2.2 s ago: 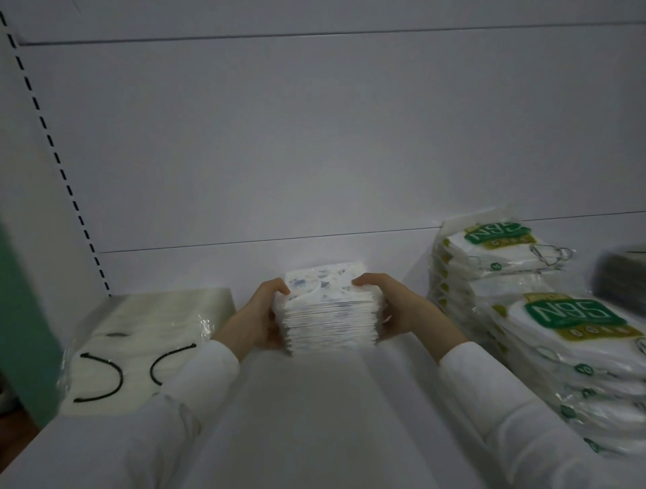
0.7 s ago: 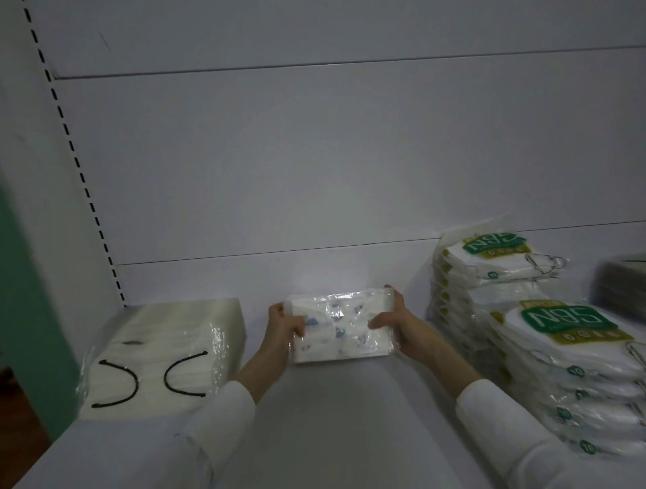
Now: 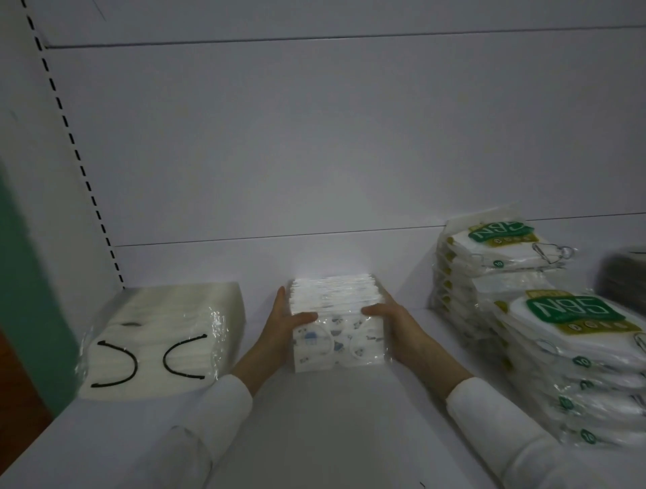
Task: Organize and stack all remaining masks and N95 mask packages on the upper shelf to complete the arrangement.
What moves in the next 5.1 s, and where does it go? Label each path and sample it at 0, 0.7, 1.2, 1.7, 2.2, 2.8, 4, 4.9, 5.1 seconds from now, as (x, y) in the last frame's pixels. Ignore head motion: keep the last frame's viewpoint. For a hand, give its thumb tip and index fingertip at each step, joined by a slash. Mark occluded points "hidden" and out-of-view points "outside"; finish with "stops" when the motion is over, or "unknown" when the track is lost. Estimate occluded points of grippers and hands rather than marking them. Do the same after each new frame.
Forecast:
stack of blue-patterned white masks: (338, 323) (337, 334) (339, 332) (338, 334) (340, 332) (339, 333) (320, 330) stops
single N95 mask package: (503, 238) (503, 238) (503, 238) (503, 238) (503, 238) (503, 238) (503, 238) (526, 229) (579, 195)
left hand: (324, 316)/(295, 289) (296, 282)/(298, 280) (296, 290)/(311, 289) (296, 305)/(318, 315) (300, 319)/(295, 315) (304, 294)/(293, 300) (494, 280)/(493, 273) (464, 312)/(470, 313) (463, 313)/(473, 316)
right hand: (357, 314)/(352, 284) (362, 286)/(354, 294) (369, 283)/(360, 281) (379, 296)/(358, 305) (370, 316)/(367, 312) (370, 286)/(377, 292) (604, 262)/(563, 236) (533, 224)/(537, 231) (582, 190)/(584, 197)

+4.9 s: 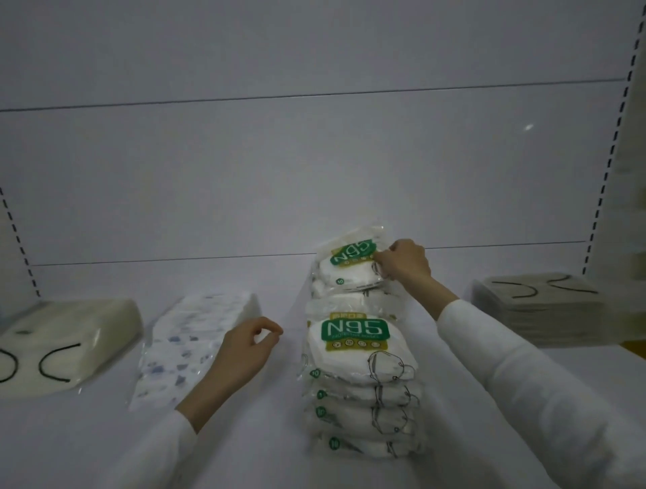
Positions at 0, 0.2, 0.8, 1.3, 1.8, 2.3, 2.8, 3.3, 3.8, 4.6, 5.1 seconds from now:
single N95 mask package: (351, 257) (371, 230) (345, 320) (352, 323) (432, 342) (489, 320) (475, 354) (457, 336) (455, 341) (459, 345) (459, 345)
stack of N95 mask packages: (363, 378) (363, 378) (363, 378) (363, 375) (430, 389) (478, 314) (460, 336) (448, 321) stops
stack of N95 mask packages: (348, 294) (348, 294) (348, 294) (348, 294) (348, 294) (348, 294) (348, 294) (348, 294) (348, 294) (348, 294) (349, 315)
left hand: (275, 329)/(284, 331) (274, 330)/(284, 333) (291, 310)/(298, 337) (330, 324)/(335, 364) (397, 338)/(413, 367) (462, 322)/(439, 287) (457, 361)/(432, 315) (446, 319)/(422, 298) (449, 322)/(436, 321) (368, 323)/(380, 328) (330, 281)/(339, 314)
right hand: (375, 253)/(385, 259) (397, 225)/(406, 230) (372, 316)/(373, 306) (372, 327)/(400, 342) (458, 353)/(436, 362) (516, 334)/(485, 315) (499, 351)/(463, 327) (466, 322)/(446, 310) (459, 321)/(442, 315) (488, 279)/(501, 246) (373, 275)/(374, 291)

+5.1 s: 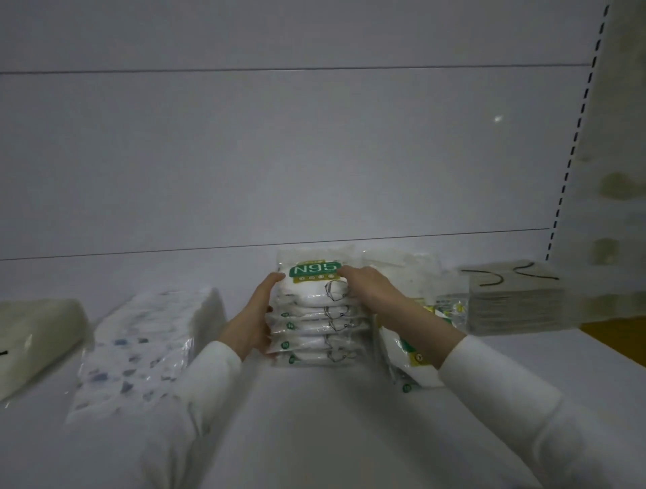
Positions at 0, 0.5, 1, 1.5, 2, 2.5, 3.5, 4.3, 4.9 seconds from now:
single N95 mask package: (419, 348) (419, 348) (419, 348) (419, 348) (419, 348) (419, 348) (419, 348) (419, 348) (428, 337)
stack of N95 mask packages: (317, 308) (294, 311) (293, 292) (300, 330) (290, 336) (302, 332) (292, 329) (287, 333) (287, 333)
left hand: (293, 273)/(304, 308) (276, 283)/(283, 306) (270, 299)/(262, 283) (287, 321)/(274, 302) (273, 305)/(287, 316) (278, 324)/(271, 301) (256, 301)/(255, 287) (391, 307)/(372, 261) (405, 310)/(384, 293)
right hand: (338, 266)/(340, 282) (319, 261)/(327, 284) (292, 300)/(334, 274) (309, 317)/(320, 308) (296, 307)/(309, 298) (308, 315)/(318, 304) (326, 286)/(350, 265) (428, 287)/(441, 250) (423, 316)/(421, 294)

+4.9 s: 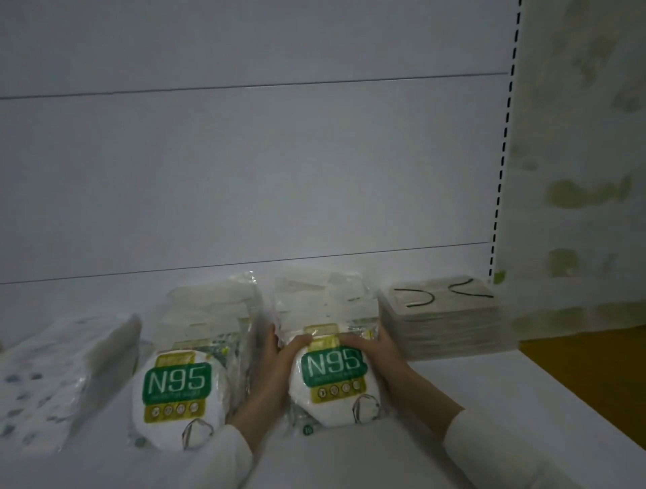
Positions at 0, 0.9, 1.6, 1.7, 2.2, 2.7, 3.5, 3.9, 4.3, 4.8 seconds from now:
single N95 mask package: (334, 367) (307, 364) (304, 370) (305, 370) (296, 373) stops
stack of N95 mask packages: (331, 348) (305, 346) (302, 351) (303, 350) (297, 354) stops
stack of N95 mask packages: (194, 363) (194, 363) (194, 363) (189, 366) (195, 368) (235, 363) stops
stack of beige masks with black loops: (444, 317) (444, 317) (444, 317) (444, 317) (444, 317) (444, 317) (444, 317) (444, 317) (447, 318) (473, 318)
left hand: (313, 337)/(299, 318) (290, 338)/(281, 330) (131, 317)/(135, 318) (135, 329)/(168, 346) (159, 337)/(181, 341) (213, 305)/(217, 291) (456, 281)/(454, 284) (403, 290)/(379, 298) (423, 297)/(419, 315) (449, 307)/(447, 312)
right hand: (332, 343)/(345, 317) (308, 340)/(314, 327) (315, 337)/(325, 318) (311, 342)/(322, 328) (307, 337)/(324, 319) (335, 311)/(338, 280) (548, 277)/(527, 255) (518, 269)/(518, 284) (479, 288)/(486, 313) (505, 303)/(506, 308)

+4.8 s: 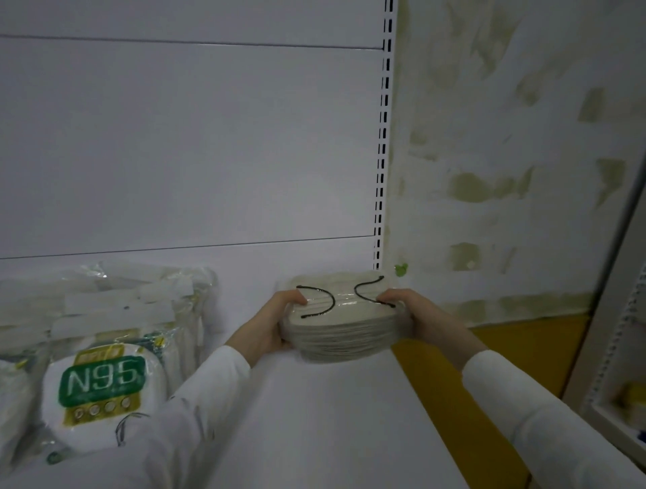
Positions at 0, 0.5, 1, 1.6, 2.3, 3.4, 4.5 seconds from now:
stack of beige masks with black loops: (341, 316) (304, 306) (301, 335) (301, 337) (296, 337) (302, 338) (303, 338)
left hand: (312, 305)/(313, 310) (260, 325)/(252, 289) (257, 305)/(270, 311) (245, 303)/(264, 313) (246, 295)/(252, 300) (258, 302)/(260, 319) (253, 313)/(239, 300)
right hand: (376, 300)/(378, 305) (339, 326)/(347, 280) (325, 313)/(336, 299) (337, 297)/(337, 295) (331, 301)/(334, 300) (350, 304)/(352, 313) (361, 303)/(373, 296)

